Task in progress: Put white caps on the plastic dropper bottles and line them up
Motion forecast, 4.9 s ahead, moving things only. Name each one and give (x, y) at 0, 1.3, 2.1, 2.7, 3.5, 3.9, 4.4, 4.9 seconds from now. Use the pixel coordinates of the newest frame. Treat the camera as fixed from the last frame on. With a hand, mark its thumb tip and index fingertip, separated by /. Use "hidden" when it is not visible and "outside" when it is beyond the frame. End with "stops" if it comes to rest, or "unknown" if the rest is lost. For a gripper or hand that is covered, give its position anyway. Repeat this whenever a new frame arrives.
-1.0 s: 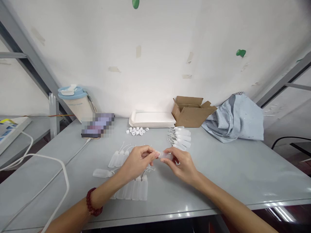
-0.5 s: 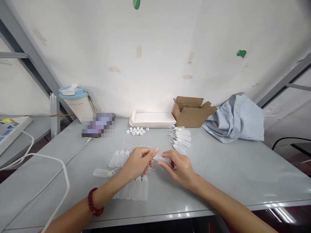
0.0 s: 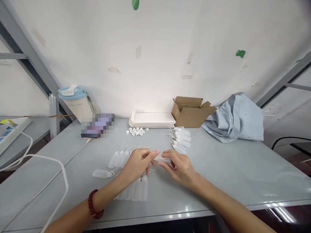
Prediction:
left hand: (159, 151)/(153, 166) (159, 157)/(161, 160) (158, 150)/(156, 163) (155, 149)/(158, 156) (157, 156)/(155, 165) (158, 157)/(157, 164) (161, 156)/(157, 169) (160, 162)/(157, 167)
right hand: (161, 163)/(162, 159) (165, 151)/(165, 159) (166, 155)/(163, 152) (166, 154)/(163, 152) (169, 151)/(164, 156) (167, 148)/(168, 159) (170, 152)/(165, 157) (169, 148)/(167, 159)

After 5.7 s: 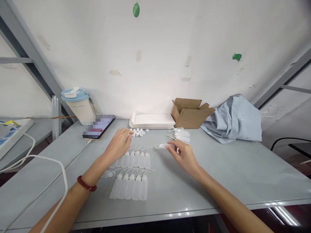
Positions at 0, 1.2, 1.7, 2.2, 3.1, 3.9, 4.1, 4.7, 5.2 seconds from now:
translucent dropper bottle with white cap: (165, 147) (172, 149) (167, 149) stops
translucent plastic dropper bottle: (144, 189) (144, 189) (143, 188) (150, 189) (162, 177) (163, 160) stops
small white needle cap: hidden hidden (134, 134) (135, 135) (145, 142) (159, 155) stops
left hand: (131, 135)/(135, 135) (128, 132)/(126, 132) (136, 135)/(135, 134) (137, 136)/(137, 136) (146, 143)/(145, 143) (160, 156)/(160, 156) (160, 156)/(161, 157) (159, 158)/(159, 158) (158, 157)/(158, 160)
right hand: (168, 146)/(166, 145) (173, 149)/(175, 150) (150, 197)/(144, 186) (147, 209)/(147, 191) (161, 180)/(168, 179) (161, 160)/(166, 161) stops

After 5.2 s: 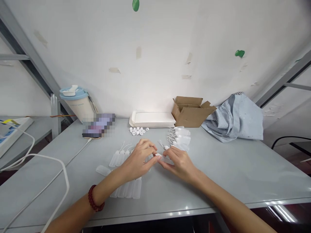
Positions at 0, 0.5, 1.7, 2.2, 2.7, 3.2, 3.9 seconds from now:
left hand: (159, 156)/(158, 159) (159, 157)/(157, 161) (159, 160)/(154, 171) (157, 153)/(152, 163) (159, 156)/(155, 167) stops
right hand: (161, 159)/(164, 159) (160, 160)/(164, 160) (162, 162)/(162, 167) (161, 161)/(160, 155) (163, 158)/(161, 163) (161, 160)/(159, 154) (163, 160)/(159, 155)

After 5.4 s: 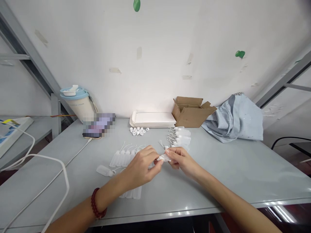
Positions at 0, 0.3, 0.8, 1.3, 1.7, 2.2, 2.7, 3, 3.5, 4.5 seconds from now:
translucent plastic dropper bottle: (165, 158) (165, 160) (164, 160) (164, 155) (173, 146) (174, 147) (175, 148) (175, 148) (175, 148) hidden
small white needle cap: (159, 159) (160, 162) (159, 160) (158, 155) (166, 145) (167, 147) (168, 145) (168, 145) (168, 145) hidden
translucent plastic dropper bottle: hidden hidden hidden hidden (149, 159) (149, 159) (149, 160) (149, 159) (154, 156) (160, 154)
small white needle cap: hidden hidden hidden hidden hidden hidden (136, 136) (139, 136) (147, 141) (155, 151)
left hand: (161, 160)/(158, 168) (161, 164)/(159, 169) (158, 156)/(154, 167) (153, 148)/(152, 157) (131, 135)/(133, 135) (133, 135)/(135, 133) (137, 137)/(137, 137) (138, 137)/(139, 136) (146, 143)/(147, 143) (156, 151)/(155, 154)
right hand: (165, 150)/(175, 160) (165, 152)/(175, 161) (165, 154)/(171, 163) (166, 151)/(167, 157) (170, 146)/(170, 144) (173, 147)/(174, 147) (156, 167)/(150, 160) (154, 169)/(147, 163) (154, 166)/(152, 163) (163, 159)/(162, 160)

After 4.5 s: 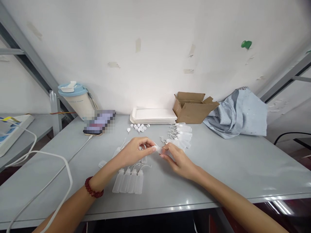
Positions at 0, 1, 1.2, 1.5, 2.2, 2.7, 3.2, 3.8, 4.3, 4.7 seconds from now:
translucent plastic dropper bottle: (161, 150) (163, 150) (163, 150) (163, 151) (166, 150) (166, 149) (166, 151) (165, 149) (168, 152) (165, 153)
small white needle cap: (155, 148) (158, 148) (158, 148) (158, 148) (159, 149) (159, 149) (159, 151) (159, 149) (161, 152) (160, 152)
left hand: (156, 147)/(156, 150) (158, 148)/(161, 151) (157, 149)/(162, 149) (159, 145)/(158, 156) (159, 147)/(157, 156) (159, 146)/(155, 156) (161, 150)/(160, 158) (160, 151)/(156, 160) (161, 150)/(159, 160) (163, 155)/(161, 160)
right hand: (164, 155)/(163, 156) (165, 149)/(168, 151) (166, 147)/(168, 150) (165, 148)/(168, 151) (165, 153)/(163, 150) (165, 150)/(163, 148) (166, 153)/(165, 151) (166, 150)/(165, 150) (167, 154)/(165, 151) (168, 149)/(169, 154)

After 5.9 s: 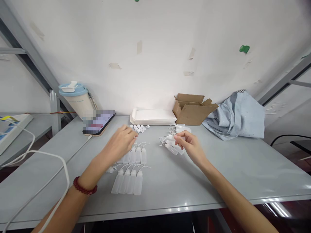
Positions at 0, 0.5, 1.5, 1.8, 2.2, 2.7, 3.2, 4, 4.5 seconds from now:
translucent plastic dropper bottle: (173, 139) (178, 140) (180, 141) (180, 141) (180, 141) (180, 141) hidden hidden hidden
translucent plastic dropper bottle: (138, 184) (138, 184) (138, 184) (145, 183) (153, 172) (162, 159) (163, 147) (162, 153) (164, 153)
small white needle cap: (123, 136) (123, 137) (140, 137) (142, 139) (150, 146) (152, 147) (154, 148) (157, 150) (159, 151)
left hand: (136, 138)/(137, 139) (123, 136)/(120, 139) (139, 138)/(138, 140) (143, 140)/(142, 140) (149, 147)/(150, 145) (153, 148)/(154, 147) (156, 148)/(154, 147) (159, 149)/(158, 152) (159, 151)/(157, 155)
right hand: (174, 136)/(176, 140) (176, 141)/(178, 140) (144, 193)/(138, 184) (145, 194)/(143, 186) (148, 187)/(151, 174) (161, 161)/(158, 158) (164, 148)/(165, 146) (164, 154)/(162, 153) (165, 150)/(166, 150)

